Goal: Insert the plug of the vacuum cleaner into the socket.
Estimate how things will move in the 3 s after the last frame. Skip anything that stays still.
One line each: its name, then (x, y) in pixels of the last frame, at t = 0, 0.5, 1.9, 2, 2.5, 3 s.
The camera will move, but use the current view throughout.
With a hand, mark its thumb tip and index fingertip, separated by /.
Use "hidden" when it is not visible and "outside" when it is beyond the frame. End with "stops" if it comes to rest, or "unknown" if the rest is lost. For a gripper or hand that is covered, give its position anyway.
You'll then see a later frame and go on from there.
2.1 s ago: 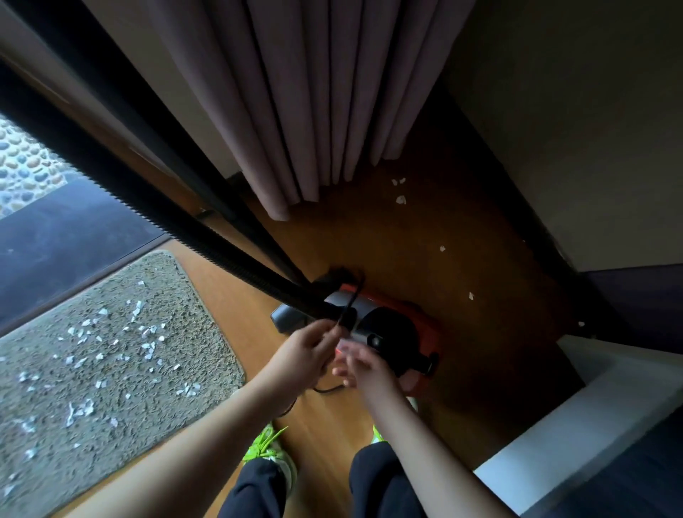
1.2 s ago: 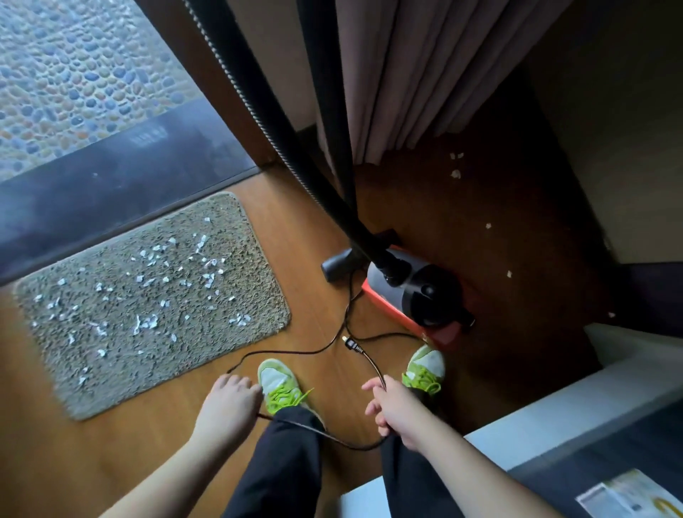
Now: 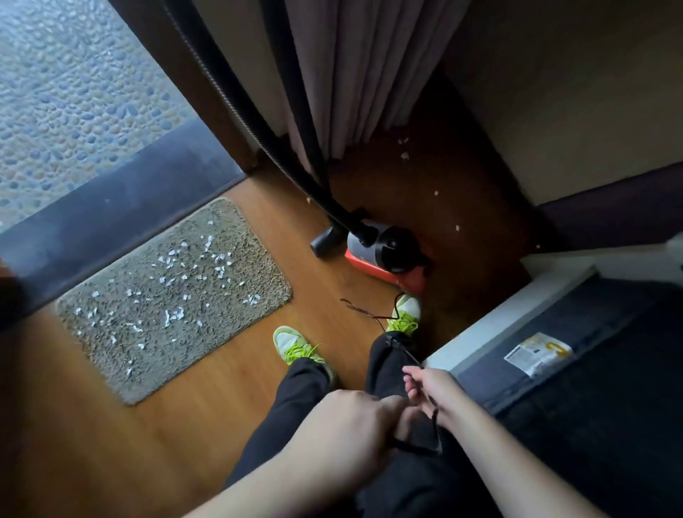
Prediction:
black power cord with plug: (393, 342) (590, 341) hidden hidden hidden outside
left hand: (408, 417)/(382, 425) (503, 442)/(475, 421) outside outside outside outside
right hand: (405, 375)/(401, 375) (550, 365)/(540, 356) outside outside unknown

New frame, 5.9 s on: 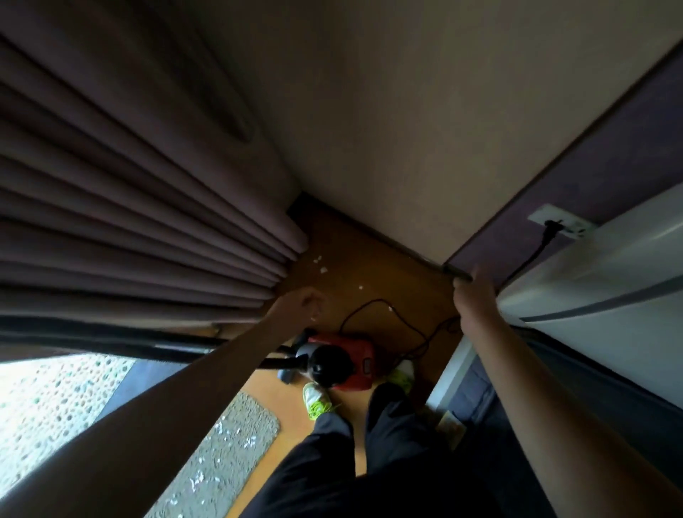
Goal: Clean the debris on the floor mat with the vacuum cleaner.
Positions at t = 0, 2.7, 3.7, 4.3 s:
vacuum cleaner wand with hose and floor nozzle: (160, 340) (112, 402) (170, 485) (174, 493)
left hand: (312, 307)/(323, 307) outside outside outside
right hand: (460, 280)/(466, 273) (146, 457)/(148, 454) outside outside

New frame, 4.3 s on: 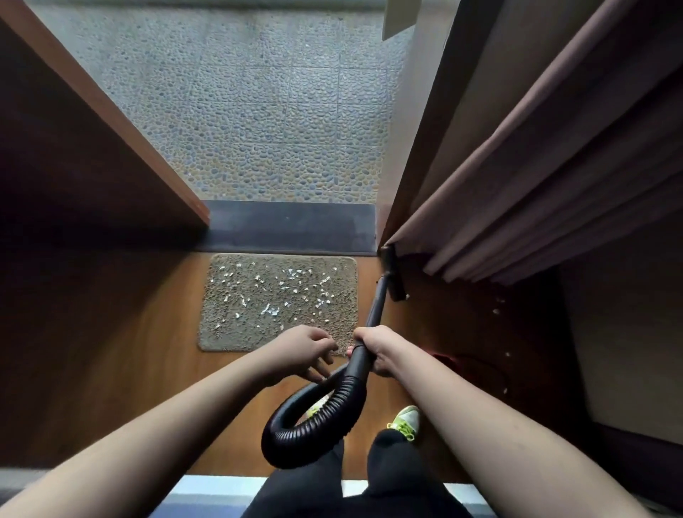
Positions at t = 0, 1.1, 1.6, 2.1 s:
vacuum cleaner wand with hose and floor nozzle: (370, 326) (314, 293) (318, 286) (319, 294)
left hand: (333, 344)/(336, 353) (325, 292)/(325, 299) (321, 290)/(325, 296) (334, 300)/(332, 302)
right hand: (354, 340)/(356, 341) (319, 331)/(319, 300) (278, 342)/(305, 304) (329, 355)/(335, 356)

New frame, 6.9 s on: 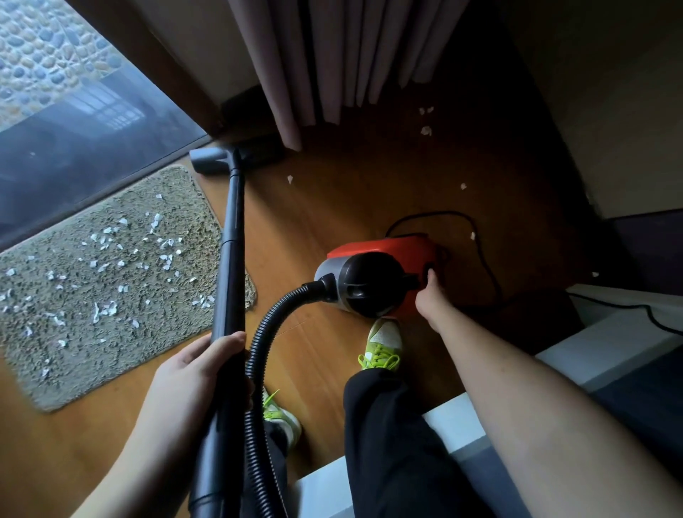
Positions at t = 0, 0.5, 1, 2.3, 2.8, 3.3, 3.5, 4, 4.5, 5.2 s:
vacuum cleaner wand with hose and floor nozzle: hidden (233, 288) (228, 293) (33, 367) outside (19, 428) (63, 432) (37, 443) outside (54, 361)

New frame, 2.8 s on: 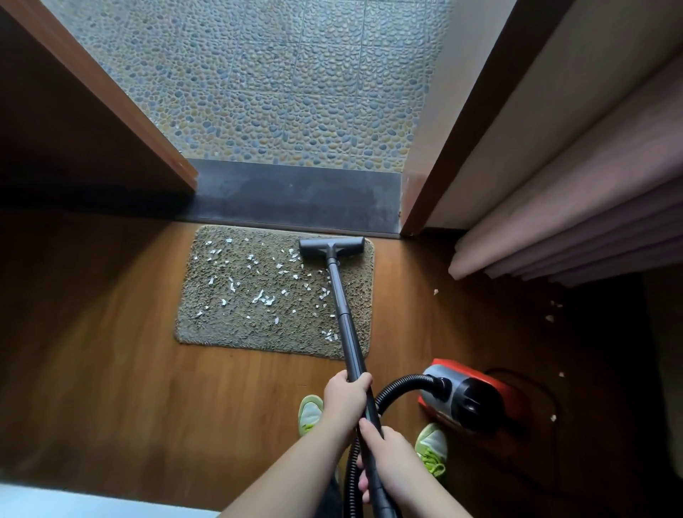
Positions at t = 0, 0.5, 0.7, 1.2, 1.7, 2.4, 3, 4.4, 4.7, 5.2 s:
vacuum cleaner wand with hose and floor nozzle: (352, 352) (354, 378) (358, 392) (357, 391) (354, 336) (379, 355) (421, 378) (376, 367) (376, 379) (386, 426)
left hand: (371, 376)/(369, 384) (375, 410)/(373, 420) (383, 425)/(379, 434) (377, 422)/(372, 430) (380, 357)/(377, 365) (415, 373)/(413, 382) (466, 399)/(465, 409) (411, 389)/(407, 397) (410, 402)/(407, 411) (429, 455)/(423, 466)
right hand: (362, 415)/(358, 441) (374, 451)/(367, 485) (382, 471)/(370, 496) (380, 470)/(370, 494) (376, 392)/(378, 420) (424, 413)/(437, 439) (487, 451)/(503, 483) (412, 435)/(423, 466) (411, 451)/(422, 492) (439, 513)/outside

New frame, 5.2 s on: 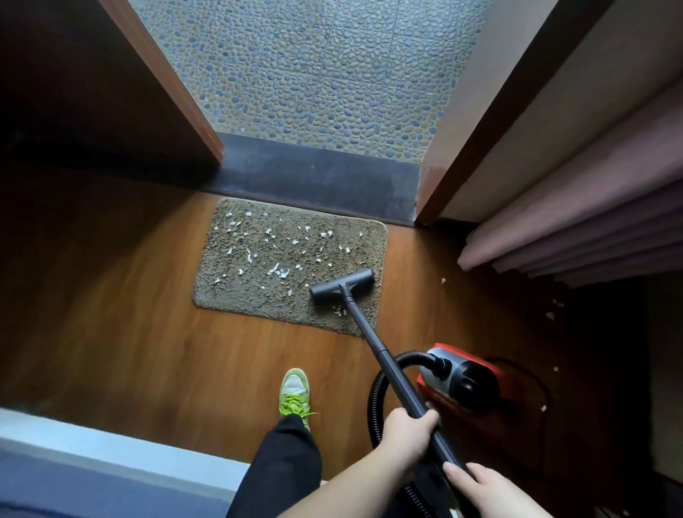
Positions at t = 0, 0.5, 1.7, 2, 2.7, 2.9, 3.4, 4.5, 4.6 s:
vacuum cleaner wand with hose and floor nozzle: (397, 379) (364, 336) (375, 330) (378, 319) (376, 303) (371, 304) (368, 321) (376, 361) (376, 366)
left hand: (433, 408)/(426, 417) (396, 356)/(391, 366) (393, 340)/(381, 347) (392, 332)/(382, 338) (391, 319)/(381, 325) (386, 318)/(376, 323) (385, 337)/(376, 341) (396, 372)/(384, 379) (397, 376)/(384, 384)
right hand: (441, 448)/(435, 456) (397, 395)/(408, 424) (382, 415)/(387, 417) (389, 406)/(394, 411) (383, 381)/(385, 388) (377, 382)/(379, 388) (379, 403)/(383, 409) (392, 454)/(400, 464) (392, 461)/(399, 470)

